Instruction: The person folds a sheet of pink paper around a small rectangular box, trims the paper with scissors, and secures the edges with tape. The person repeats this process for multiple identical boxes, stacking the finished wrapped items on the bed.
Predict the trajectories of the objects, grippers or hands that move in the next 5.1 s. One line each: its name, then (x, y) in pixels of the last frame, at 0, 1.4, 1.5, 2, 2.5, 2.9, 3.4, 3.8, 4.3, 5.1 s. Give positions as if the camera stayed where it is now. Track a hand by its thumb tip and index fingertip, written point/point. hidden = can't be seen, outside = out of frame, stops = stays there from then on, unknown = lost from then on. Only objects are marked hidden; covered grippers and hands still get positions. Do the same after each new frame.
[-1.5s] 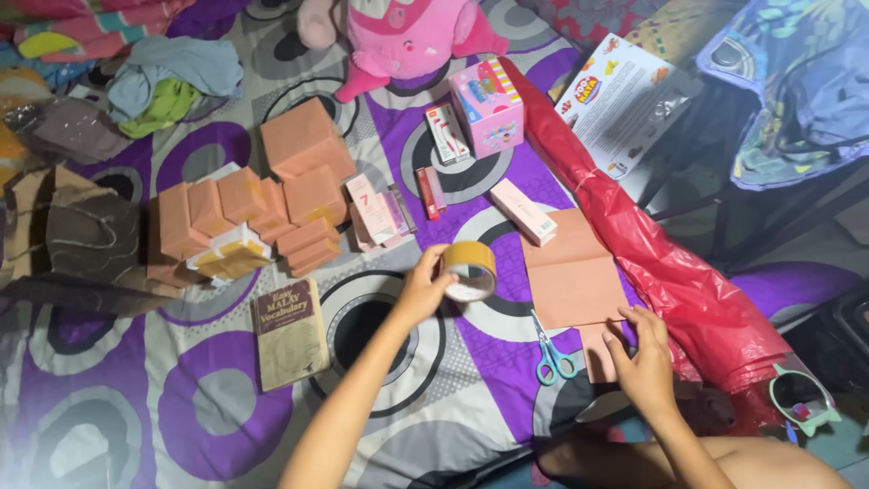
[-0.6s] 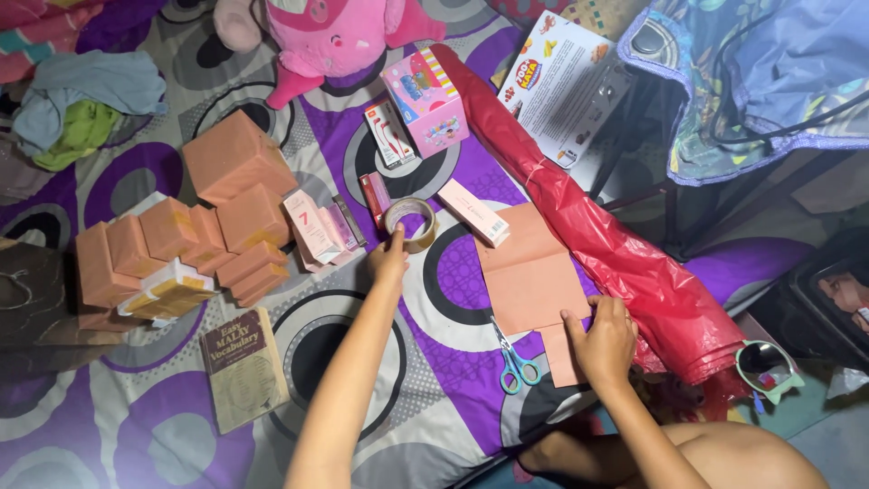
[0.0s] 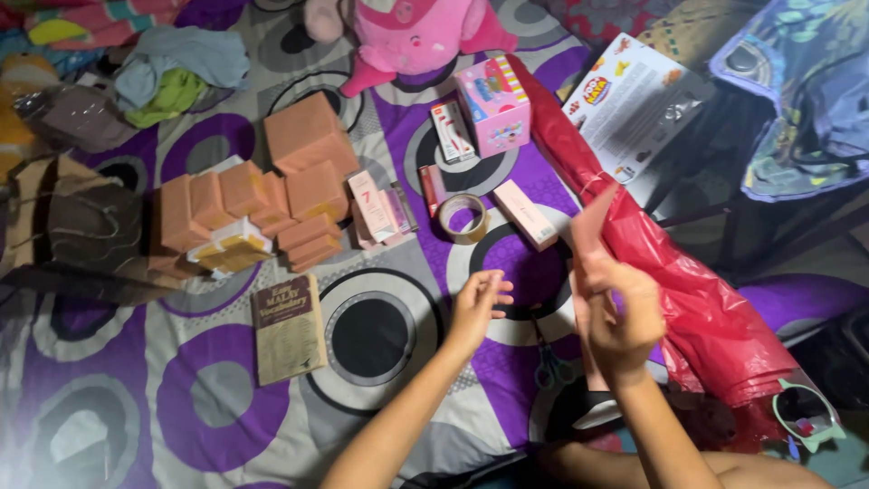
pink paper sheet: (592, 258) (458, 342) (458, 344) (434, 330) (420, 344) (428, 348) (434, 348) (424, 347) (425, 334) (427, 350)
blue-handled scissors: (547, 359) (547, 359) (547, 359) (544, 333) (533, 346) stops
white and orange earphone box: (452, 132) (452, 132) (452, 132) (452, 132) (452, 132) (452, 132) (433, 139) (409, 327) (415, 340) (427, 351)
left hand: (494, 281)/(500, 275) (423, 346)/(424, 347) (423, 346)/(423, 348) (395, 342)/(399, 344) (377, 346)/(381, 345) (387, 352)/(385, 358) (393, 354)/(387, 361) (390, 350)/(388, 356) (391, 336)/(404, 335) (413, 359)/(415, 331)
right hand: (603, 284)/(600, 279) (479, 399)/(459, 372) (478, 405)/(460, 371) (515, 378)/(512, 345) (419, 311)/(413, 289) (435, 208)/(442, 195) (436, 161)/(455, 149) (424, 375)/(438, 348) (419, 388)/(436, 361) (458, 397)/(460, 391)

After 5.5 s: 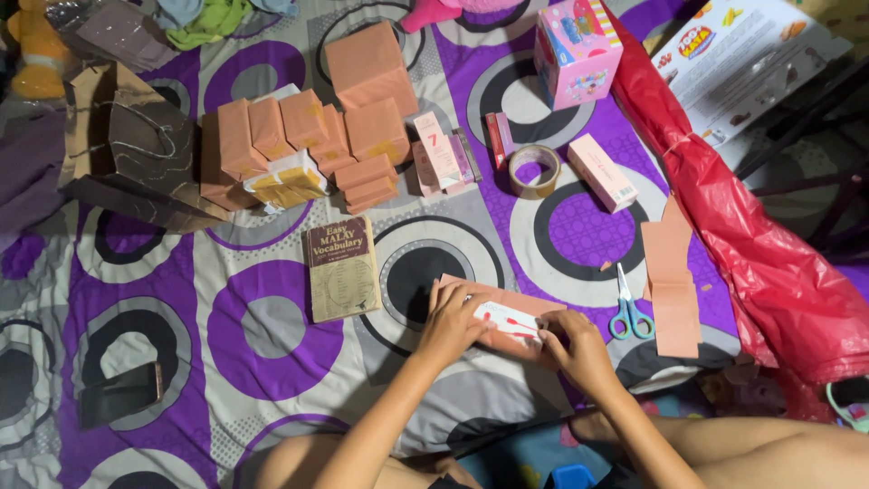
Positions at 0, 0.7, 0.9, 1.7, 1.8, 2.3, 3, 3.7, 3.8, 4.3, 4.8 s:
pink paper sheet: (505, 318) (503, 339) (504, 333) (485, 308) (485, 308) (485, 309) (524, 313) (534, 311) (536, 310) (527, 323) (549, 313)
white and orange earphone box: (506, 321) (536, 103) (530, 96) (525, 106) stops
slim purple box: (459, 158) (459, 158) (459, 158) (452, 148) (453, 146) (461, 147) (508, 300) (499, 326) (501, 327) (557, 313) (692, 299)
left hand: (492, 326)/(488, 298) (454, 331)/(436, 317) (450, 327)/(439, 328) (436, 302)/(429, 305) (437, 303)/(429, 307) (437, 304)/(428, 309) (469, 303)/(461, 311) (491, 344)/(489, 359) (492, 344)/(489, 355) (486, 328)/(484, 334) (515, 362)/(527, 351)
right hand: (541, 335)/(545, 323) (561, 141)/(576, 134) (548, 119)/(565, 112) (467, 197)/(453, 158) (468, 193)/(456, 155) (479, 172)/(478, 162) (542, 320)/(538, 302) (515, 358)/(520, 342) (516, 357)/(522, 343) (564, 343)/(572, 322) (662, 324)/(672, 317)

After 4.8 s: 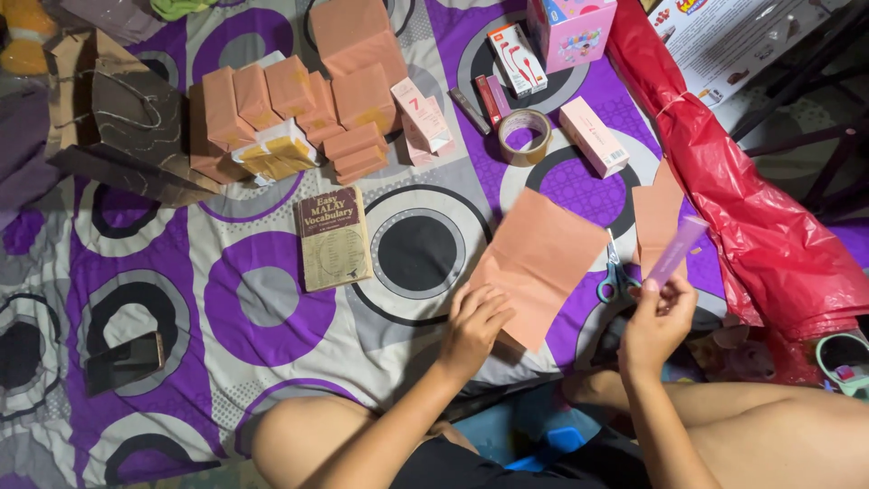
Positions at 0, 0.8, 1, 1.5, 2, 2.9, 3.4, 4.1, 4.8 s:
blue-handled scissors: (615, 273) (615, 273) (615, 273) (615, 273) (615, 273) (609, 274) (552, 366) (537, 344) (534, 340)
slim purple box: (676, 251) (521, 294) (523, 294) (511, 299) (488, 273) (444, 231) stops
left hand: (499, 316)/(511, 306) (497, 315)/(500, 309) (498, 308)/(501, 302) (476, 296)/(468, 286) (481, 307)/(467, 294) (499, 325)/(477, 297) (482, 299)/(486, 291) (522, 297)/(523, 297) (527, 303)/(525, 303)
right hand: (647, 278)/(658, 272) (539, 321)/(547, 305) (540, 320)/(547, 305) (534, 327)/(540, 316) (509, 301)/(514, 294) (611, 295)/(628, 279) (538, 368)/(544, 392) (523, 343)/(525, 355) (520, 343)/(515, 344)

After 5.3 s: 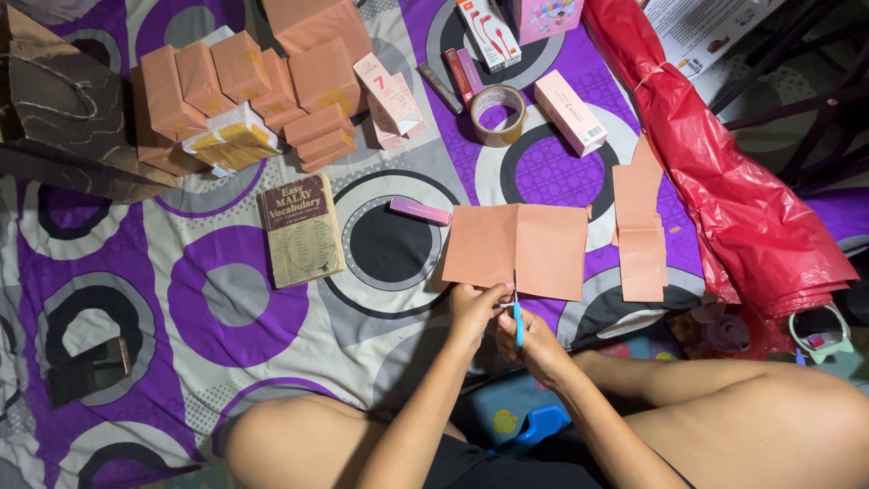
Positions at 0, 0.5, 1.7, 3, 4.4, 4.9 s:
pink paper sheet: (515, 250) (519, 255) (514, 255) (512, 259) (582, 290) (587, 310)
blue-handled scissors: (516, 315) (518, 311) (521, 302) (555, 302) (626, 390) (602, 370)
left hand: (508, 286)/(505, 282) (510, 288)/(508, 287) (507, 291)/(499, 280) (502, 229)/(504, 188) (542, 307)/(571, 261) (556, 322)/(585, 276)
right hand: (502, 314)/(497, 323) (504, 311)/(501, 323) (507, 301)/(511, 316) (544, 310)/(548, 319) (663, 441)/(622, 404) (606, 413)/(585, 382)

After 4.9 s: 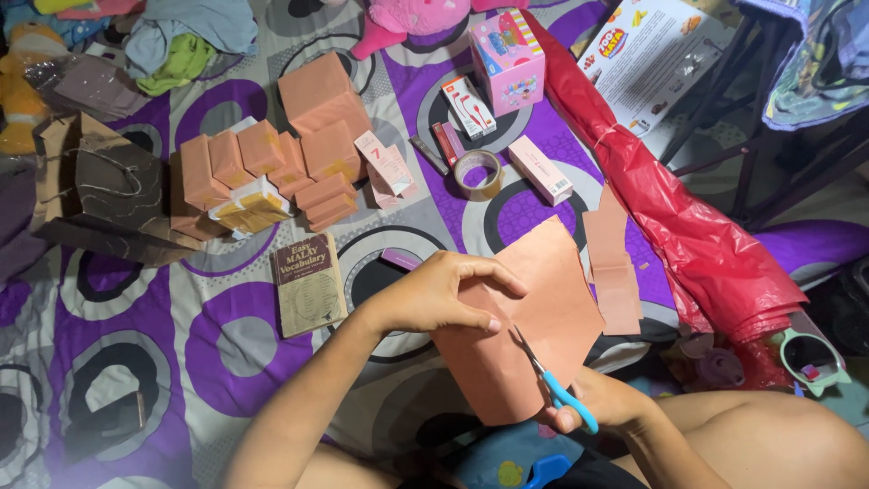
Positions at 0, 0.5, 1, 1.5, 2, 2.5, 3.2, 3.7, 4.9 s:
pink paper sheet: (523, 319) (521, 328) (525, 334) (534, 336) (537, 339) (533, 353) (494, 386) (498, 312) (474, 313)
small pink paper piece: hidden hidden hidden hidden hidden hidden (567, 322) (537, 218) (514, 242)
blue-handled scissors: (551, 383) (548, 376) (547, 373) (547, 367) (537, 356) (532, 353) (531, 336) (622, 284) (589, 276)
slim purple box: (401, 258) (401, 258) (401, 258) (401, 258) (401, 258) (401, 258) (401, 258) (401, 258) (461, 308)
left hand: (497, 330)/(520, 292) (499, 338)/(524, 299) (503, 345)/(531, 308) (509, 352)/(542, 312) (508, 351)/(538, 309) (507, 357)/(540, 313) (500, 346)/(542, 304) (509, 277)/(518, 229) (455, 326)/(454, 305)
right hand: (558, 423)/(548, 405) (555, 419)/(516, 368) (559, 414)/(526, 371) (555, 411)/(518, 385) (543, 392)/(527, 339) (529, 372)/(529, 332) (530, 358)/(531, 360) (595, 296)/(631, 277) (488, 339)/(502, 312)

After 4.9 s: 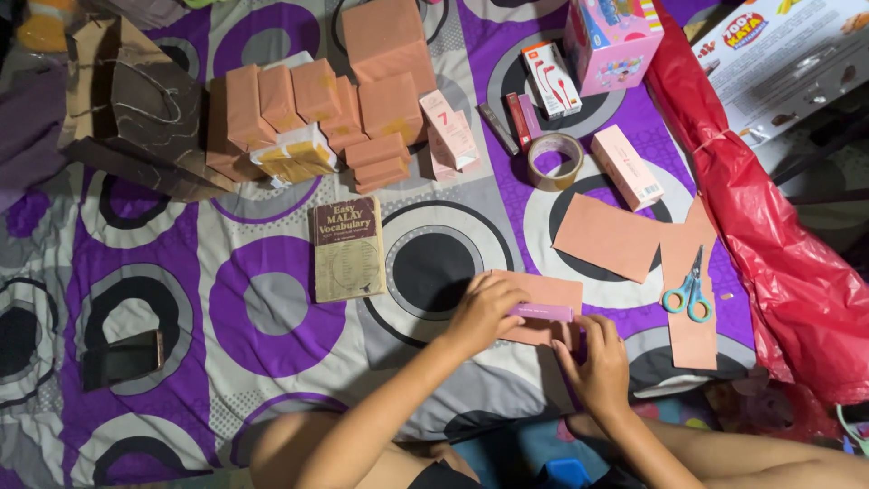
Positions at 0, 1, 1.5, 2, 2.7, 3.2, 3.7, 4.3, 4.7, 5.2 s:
brown tape roll: (554, 160) (554, 160) (554, 160) (554, 160) (554, 160) (554, 160) (542, 159) (530, 158) (565, 186) (554, 185)
pink paper sheet: (532, 302) (524, 287) (522, 288) (523, 285) (528, 284) (526, 280) (518, 297) stops
blue-handled scissors: (691, 289) (691, 289) (691, 289) (691, 289) (691, 289) (691, 289) (691, 289) (687, 281) (693, 282) (569, 214)
slim purple box: (542, 312) (525, 290) (525, 293) (527, 296) (532, 294) (527, 295) (516, 303) stops
left hand: (519, 319)/(522, 298) (510, 263)/(505, 253) (510, 251)/(508, 239) (517, 293)/(512, 285) (520, 290)/(517, 288) (524, 309)/(522, 282) (567, 179)/(570, 160) (564, 163)/(568, 161) (554, 175)/(555, 172) (542, 173)/(542, 169)
right hand: (556, 340)/(577, 315) (548, 309)/(551, 290) (544, 311)/(552, 288) (535, 324)/(539, 304) (545, 323)/(543, 308) (543, 309)/(547, 303) (680, 306)/(710, 293) (664, 305)/(693, 293) (681, 308)/(704, 298) (550, 214)/(561, 206)

